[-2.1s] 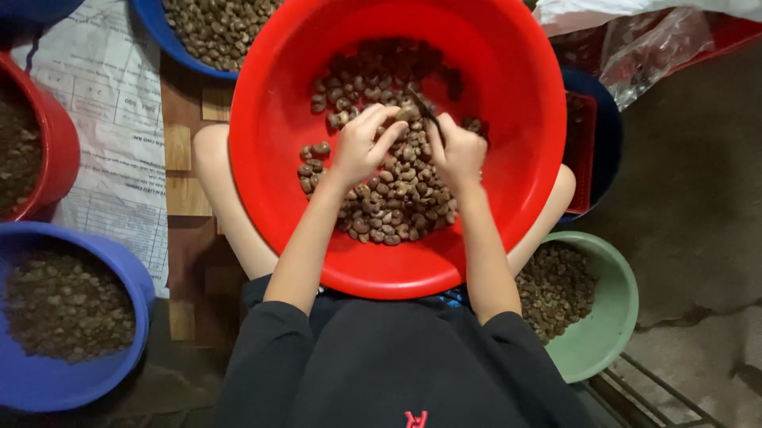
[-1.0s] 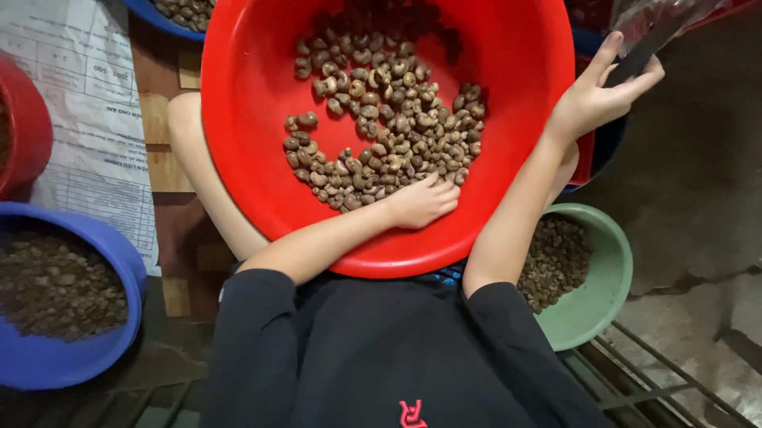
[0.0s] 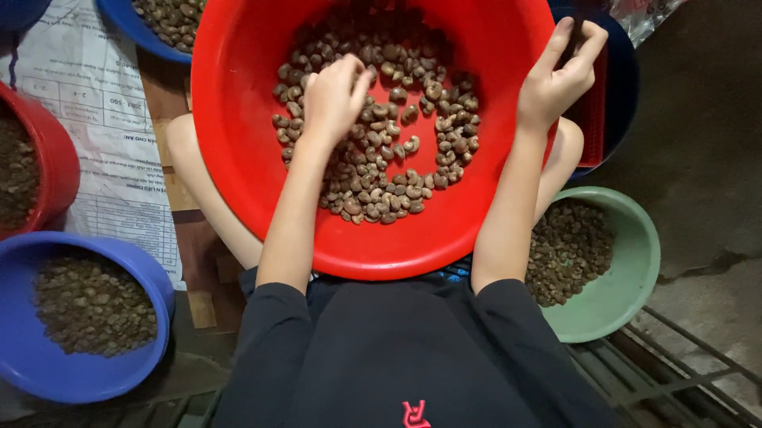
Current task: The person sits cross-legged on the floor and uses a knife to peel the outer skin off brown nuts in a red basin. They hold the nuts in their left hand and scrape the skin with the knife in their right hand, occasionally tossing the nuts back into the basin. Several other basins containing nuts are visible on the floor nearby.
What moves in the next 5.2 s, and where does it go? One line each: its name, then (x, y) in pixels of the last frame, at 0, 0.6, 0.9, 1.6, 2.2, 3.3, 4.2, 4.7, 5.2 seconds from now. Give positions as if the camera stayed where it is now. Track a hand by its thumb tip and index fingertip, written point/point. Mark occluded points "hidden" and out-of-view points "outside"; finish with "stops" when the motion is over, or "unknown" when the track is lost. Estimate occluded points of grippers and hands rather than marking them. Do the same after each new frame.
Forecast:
small dark knife: (574, 38) (461, 28) (417, 58) (403, 64) (425, 59) (425, 62) (413, 71) (434, 59) (631, 64)
brown cashew nut: hidden (414, 86) (394, 74) (365, 65) (397, 88) (392, 93) (380, 79) (373, 78) hidden
left hand: (369, 68)/(362, 77) (417, 99)/(418, 74) (390, 86)/(390, 70) (366, 81)/(361, 58) (393, 105)/(398, 104) (389, 109)/(386, 88) (378, 93)/(376, 83) (367, 85)/(381, 95) (391, 112)/(397, 93)
right hand: (569, 27)/(565, 28) (457, 50)/(456, 54) (401, 78)/(404, 87) (411, 79)/(416, 82) (411, 75)/(411, 94) (422, 74)/(419, 98) (416, 79)/(426, 82) (429, 72)/(422, 83) (612, 38)/(656, 42)

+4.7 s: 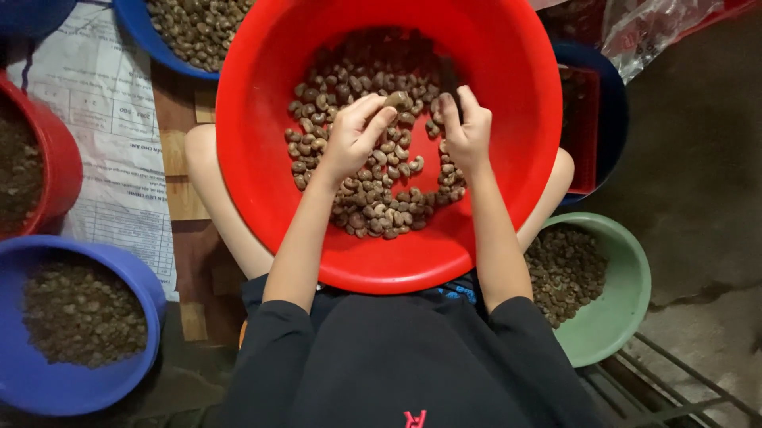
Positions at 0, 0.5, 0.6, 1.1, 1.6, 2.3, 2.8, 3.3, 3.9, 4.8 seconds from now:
small dark knife: (450, 86) (630, 100) (611, 83) (484, 71) (433, 82) (430, 86) (447, 89) (432, 107) (435, 98) (428, 100)
brown cashew nut: hidden hidden hidden hidden (406, 92) (403, 92) (421, 113) (404, 98) (413, 113) (399, 101)
left hand: (390, 106)/(401, 115) (401, 132)/(408, 114) (403, 133)/(410, 112) (418, 126)/(412, 107) (408, 104)/(411, 86) (404, 106)/(401, 85) (410, 117)/(426, 125) (403, 109)/(410, 105) (404, 123)/(403, 107) (401, 112)/(403, 112)
right hand: (445, 97)/(437, 107) (614, 76)/(653, 81) (580, 78)/(610, 74) (465, 82)/(472, 88) (438, 100)/(431, 107) (433, 105)/(438, 114) (429, 107)/(422, 106) (428, 113)/(433, 121) (423, 108)/(425, 125) (424, 108)/(425, 120)

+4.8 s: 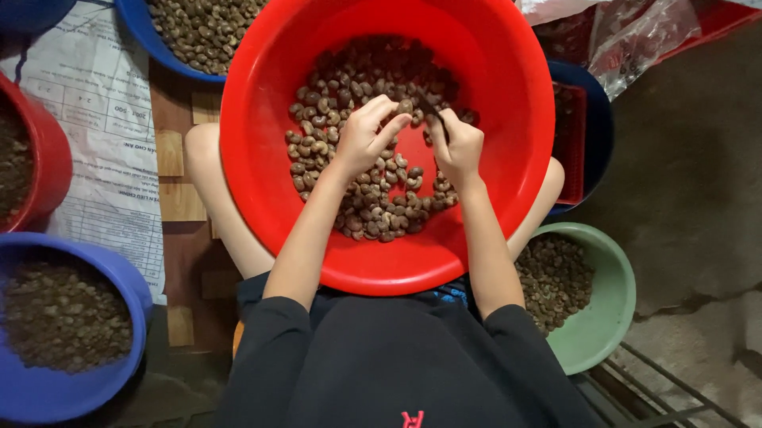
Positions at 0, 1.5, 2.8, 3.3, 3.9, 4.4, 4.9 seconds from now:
small dark knife: (431, 107) (503, 74) (434, 117) (439, 100) stops
brown cashew nut: hidden (417, 91) (401, 95) (416, 110) (423, 119) (408, 103) (419, 131)
left hand: (405, 117)/(406, 118) (420, 100)/(418, 95) (399, 108)/(405, 114) (418, 125)/(413, 115) (419, 125)/(422, 115) (408, 115)/(406, 98) (426, 144)/(426, 125)
right hand: (427, 115)/(427, 127) (504, 88)/(501, 85) (438, 116)/(438, 116) (447, 112)/(447, 116) (433, 115)/(432, 116) (441, 115)/(445, 125) (428, 122)/(422, 127)

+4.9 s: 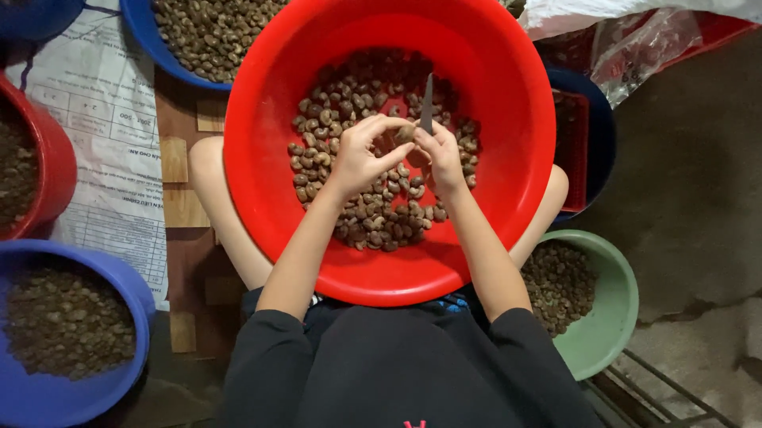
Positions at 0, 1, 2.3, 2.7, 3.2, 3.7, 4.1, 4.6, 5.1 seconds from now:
small dark knife: (427, 107) (465, 100) (485, 94) (413, 118) (411, 119) (410, 119) (432, 104) (441, 106) (428, 115)
brown cashew nut: hidden hidden (431, 110) (396, 104) (388, 103) (390, 107) (418, 131) (408, 111) (406, 112)
left hand: (413, 146)/(412, 128) (412, 138)/(412, 119) (428, 124)/(434, 111) (394, 118)/(398, 106) (388, 116)/(385, 94) (394, 117)/(392, 102) (414, 141)/(417, 123) (401, 122)/(412, 120) (401, 123)/(413, 117)
right hand: (416, 125)/(410, 130) (435, 120)/(441, 112) (485, 108)/(484, 103) (426, 132)/(425, 123) (428, 130)/(427, 125) (424, 131)/(425, 127) (420, 123)/(417, 133) (439, 121)/(431, 127) (429, 126)/(436, 135)

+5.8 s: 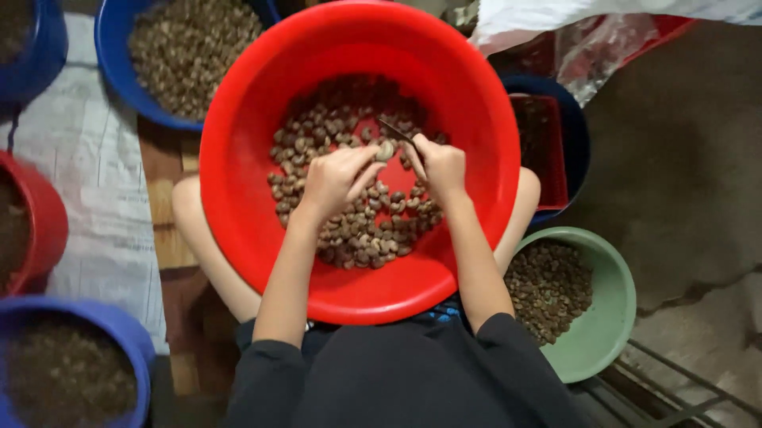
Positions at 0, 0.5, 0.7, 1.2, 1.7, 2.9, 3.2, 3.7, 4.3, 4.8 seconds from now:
small dark knife: (399, 133) (405, 140) (405, 139) (392, 157) (462, 125) (550, 93) (549, 90) (534, 105) (508, 104) (398, 119)
brown cashew nut: hidden hidden hidden hidden hidden hidden hidden hidden (407, 188) (385, 134)
left hand: (380, 165)/(379, 151) (387, 167)/(387, 154) (392, 168)/(392, 151) (373, 161)/(377, 153) (372, 165)/(365, 145) (433, 229)/(413, 220) (428, 141)/(435, 147) (387, 187)/(388, 193) (414, 191)/(411, 183) (380, 139)/(378, 132)
right hand: (406, 149)/(417, 152) (397, 156)/(390, 162) (393, 149)/(390, 158) (389, 159)/(394, 159) (430, 134)/(439, 137) (550, 90)/(531, 86) (543, 88)/(531, 91) (529, 89)/(524, 85) (496, 98)/(500, 103) (389, 134)/(389, 148)

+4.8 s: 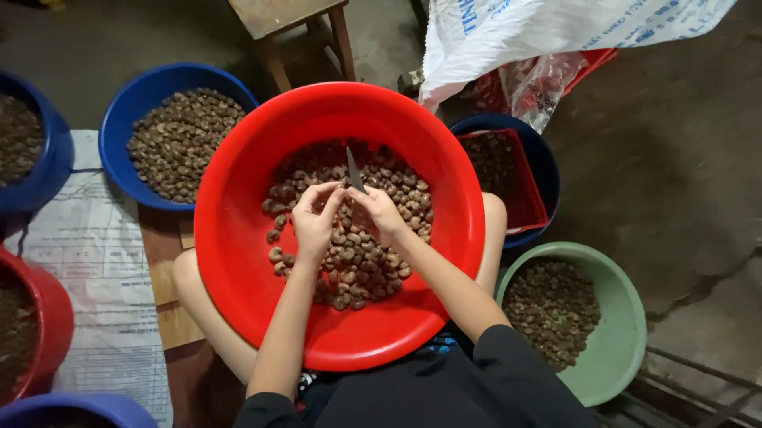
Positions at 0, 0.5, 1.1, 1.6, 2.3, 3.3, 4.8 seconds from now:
small dark knife: (355, 172) (359, 173) (356, 191) (366, 184) (345, 182) (351, 192) (446, 135)
brown cashew nut: (345, 188) (331, 184) (323, 185) (345, 197) (317, 187) (326, 195) hidden
left hand: (342, 193)/(339, 187) (330, 192)/(339, 187) (320, 192)/(332, 196) (341, 201)/(336, 190) (317, 194)/(314, 181) (329, 202)/(323, 196) (346, 241)/(344, 241)
right hand: (349, 187)/(352, 199) (365, 184)/(361, 194) (360, 193)/(366, 195) (352, 196)/(365, 202) (356, 190)/(370, 195) (353, 198)/(369, 201) (436, 140)/(440, 135)

